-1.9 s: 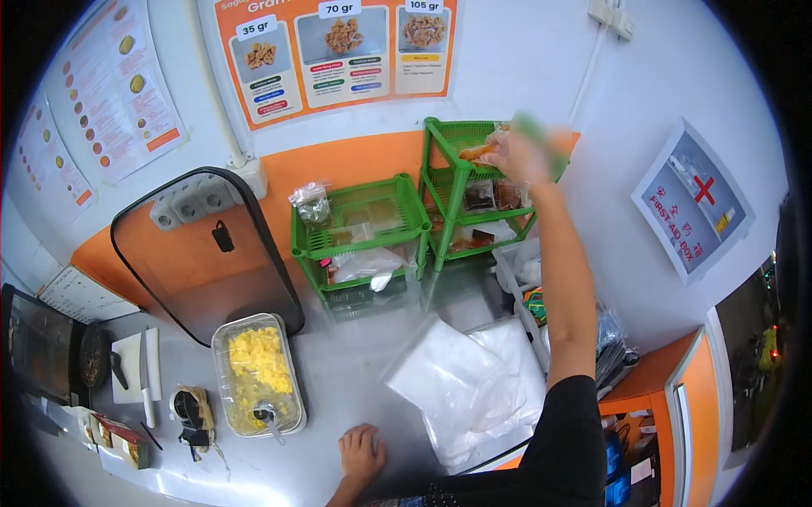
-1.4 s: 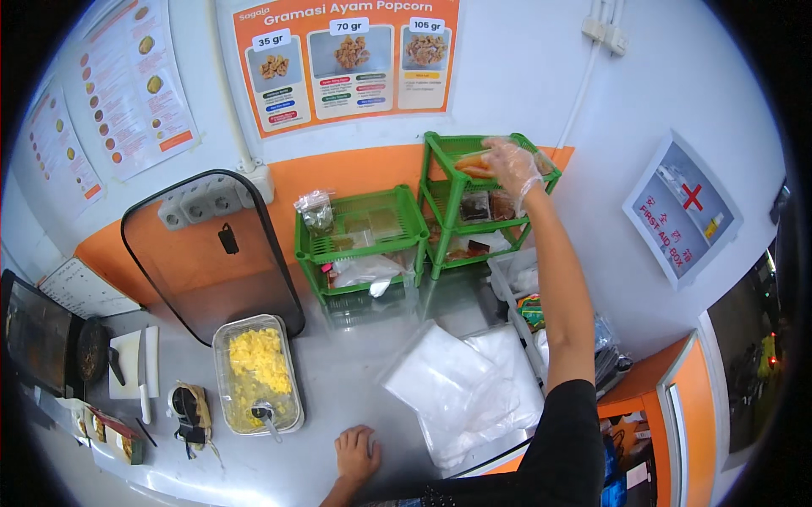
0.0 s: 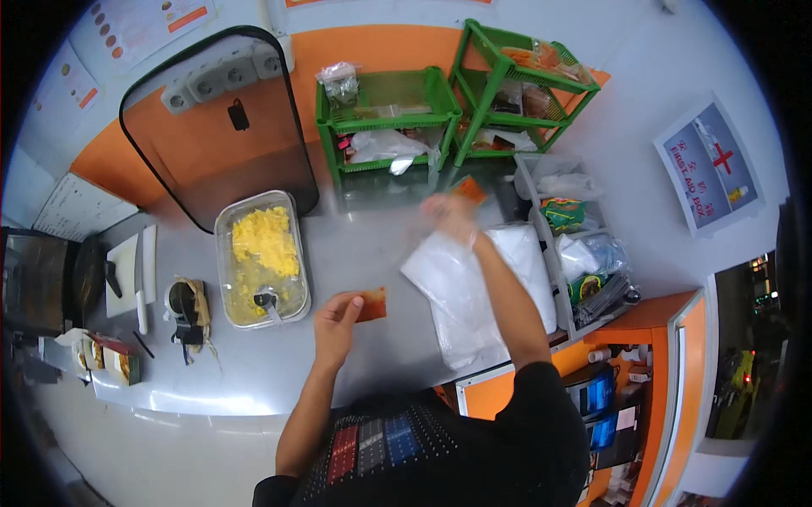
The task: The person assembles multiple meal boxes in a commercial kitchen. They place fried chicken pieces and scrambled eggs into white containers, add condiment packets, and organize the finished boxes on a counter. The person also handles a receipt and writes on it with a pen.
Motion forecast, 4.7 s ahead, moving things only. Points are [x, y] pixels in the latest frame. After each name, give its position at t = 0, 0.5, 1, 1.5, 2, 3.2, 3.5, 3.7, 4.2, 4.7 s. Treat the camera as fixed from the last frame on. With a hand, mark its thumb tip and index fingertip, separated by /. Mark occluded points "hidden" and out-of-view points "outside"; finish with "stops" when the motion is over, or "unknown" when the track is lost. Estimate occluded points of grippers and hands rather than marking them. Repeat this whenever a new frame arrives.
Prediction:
orange sauce packet: [370, 304] [347, 283] [269, 371] [184, 451] [138, 436] [69, 364] [67, 363] [66, 363] [63, 362] hidden
left hand: [359, 301]/[362, 291] [319, 282]/[327, 274] [258, 368]/[266, 357] [182, 455]/[181, 446] [136, 438]/[136, 433] [67, 362]/[72, 358] [73, 350]/[75, 345] [77, 349]/[79, 343] [72, 372]/[71, 364] [179, 450]/[184, 440]
right hand: [429, 216]/[430, 212] [464, 184]/[467, 179] [538, 54]/[547, 45] [198, 447]/[190, 437] [141, 429]/[142, 424] [84, 351]/[84, 345] [81, 349]/[83, 349] [79, 349]/[82, 347] [105, 396]/[110, 395] [212, 432]/[210, 411]

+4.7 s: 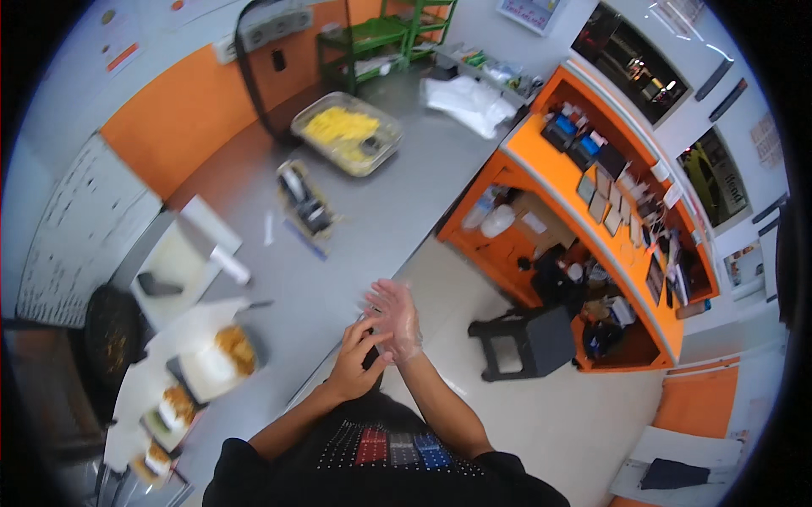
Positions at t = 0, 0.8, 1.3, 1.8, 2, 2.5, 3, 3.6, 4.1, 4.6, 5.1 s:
clear packet of brown chili condiment: hidden hidden hidden [419, 46] [436, 52] [432, 131] [433, 123] [448, 122] [446, 117] [439, 103] [435, 83]
left hand: [389, 356]/[387, 332] [439, 172]/[440, 178] [449, 169]/[427, 168] [443, 161]/[426, 160] [444, 131]/[430, 131] [428, 124]/[419, 127] [434, 105]/[424, 110] [445, 120]/[442, 122] [444, 115]/[441, 118] [439, 103]/[436, 104] [426, 76]/[424, 81]
right hand: [406, 284]/[382, 282] [434, 61]/[434, 62] [404, 59]/[406, 60] [426, 50]/[423, 48] [447, 59]/[436, 52] [449, 134]/[425, 125] [439, 129]/[423, 125] [424, 57]/[421, 53] [413, 67]/[407, 65] [406, 62]/[402, 63] [448, 30]/[445, 33]

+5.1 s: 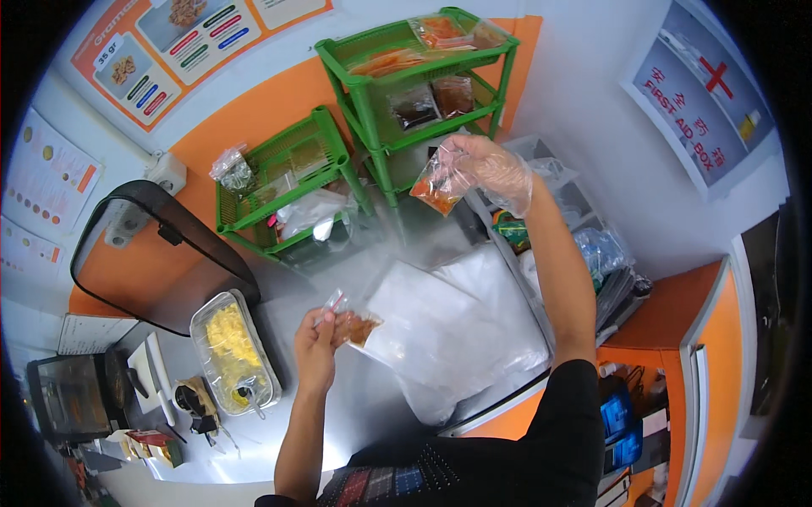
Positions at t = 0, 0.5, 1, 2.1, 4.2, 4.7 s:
clear packet of brown chili condiment: [351, 323] [424, 202] [427, 160] hidden hidden hidden
clear packet of red-orange sambal: [438, 185] [491, 220] [506, 218] [220, 471] [159, 421] [164, 421]
left hand: [330, 314]/[336, 311] [411, 194]/[424, 191] [422, 165]/[429, 153] [228, 477]/[221, 458] [137, 449]/[136, 449] [137, 450]/[134, 449]
right hand: [446, 161]/[444, 163] [510, 188]/[500, 194] [526, 193]/[518, 199] [216, 478]/[211, 466] [158, 422]/[159, 418] [165, 424]/[163, 420]

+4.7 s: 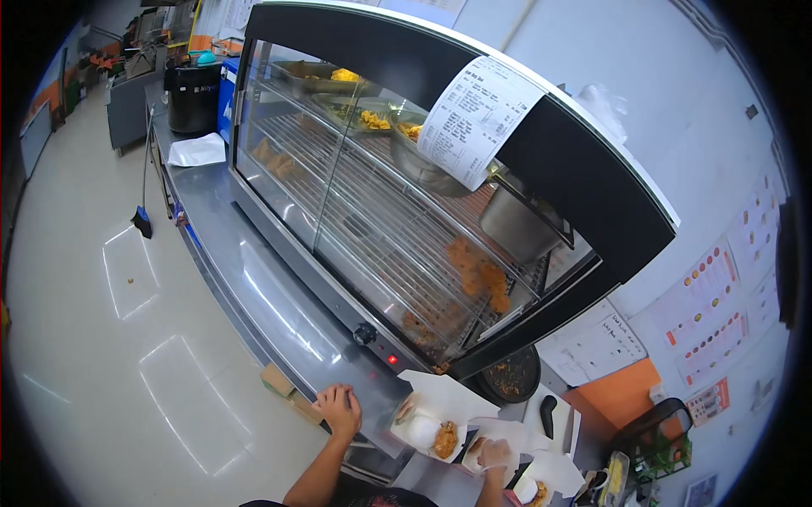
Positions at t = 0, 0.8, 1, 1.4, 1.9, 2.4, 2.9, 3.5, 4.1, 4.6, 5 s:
clear packet of red-orange sambal: [476, 446] hidden hidden hidden hidden hidden hidden hidden hidden [495, 450] hidden
white printed receipt: [476, 120] [476, 120] [476, 120] [476, 120] [467, 150] [455, 149] [458, 143] stops
left hand: [350, 395]/[349, 389] [350, 396]/[350, 392] [348, 395]/[348, 390] [365, 275]/[347, 256] [429, 172]/[421, 137] [412, 164]/[400, 136] [419, 159]/[408, 133] [416, 153]/[407, 140] [423, 159]/[412, 146] [425, 156]/[413, 142] [418, 160]/[409, 146]
right hand: [477, 451]/[485, 448] [475, 438]/[476, 438] [472, 440]/[474, 438] [476, 444]/[479, 440] [470, 448]/[473, 444] [467, 446]/[472, 444] [467, 445]/[469, 443] [466, 442]/[467, 444] [468, 442]/[468, 443] [505, 452]/[505, 452] [519, 468]/[519, 465]

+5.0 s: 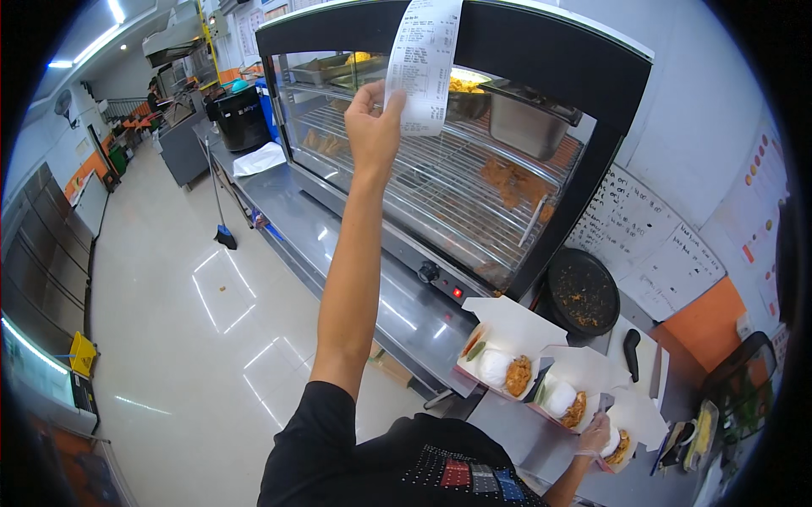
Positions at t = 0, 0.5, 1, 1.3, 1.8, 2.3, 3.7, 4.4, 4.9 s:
white printed receipt: [422, 66] [424, 68] [423, 68] [416, 74] [395, 64] [377, 75] [432, 65] [428, 69] [428, 72]
left hand: [402, 91]/[396, 86] [402, 94]/[396, 89] [400, 96]/[395, 91] [403, 96]/[396, 91] [389, 99]/[384, 96] [379, 92]/[364, 79] [412, 93]/[406, 89] stops
right hand: [602, 415]/[603, 413] [600, 411]/[598, 414] [609, 413]/[608, 414] [597, 422]/[599, 422] [596, 419]/[593, 424] [620, 425]/[620, 428] [577, 417]/[579, 417] [573, 415]/[572, 415] [573, 413]/[572, 414]

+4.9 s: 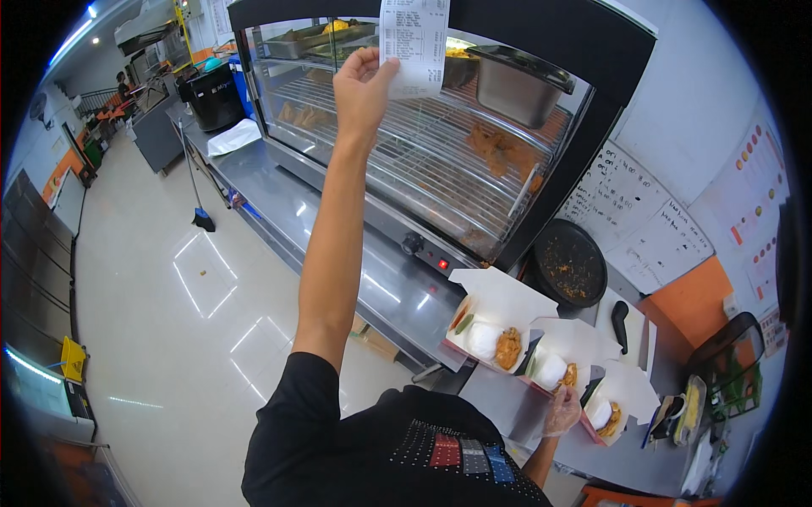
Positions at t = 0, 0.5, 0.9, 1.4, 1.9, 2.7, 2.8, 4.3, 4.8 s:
right hand: [564, 387]/[564, 388] [563, 388]/[563, 388] [564, 387]/[564, 387] [563, 386]/[563, 386] [564, 386]/[563, 387] [564, 387]/[563, 387] [564, 387]/[563, 387] [387, 457]/[386, 450] [300, 478]/[308, 478]

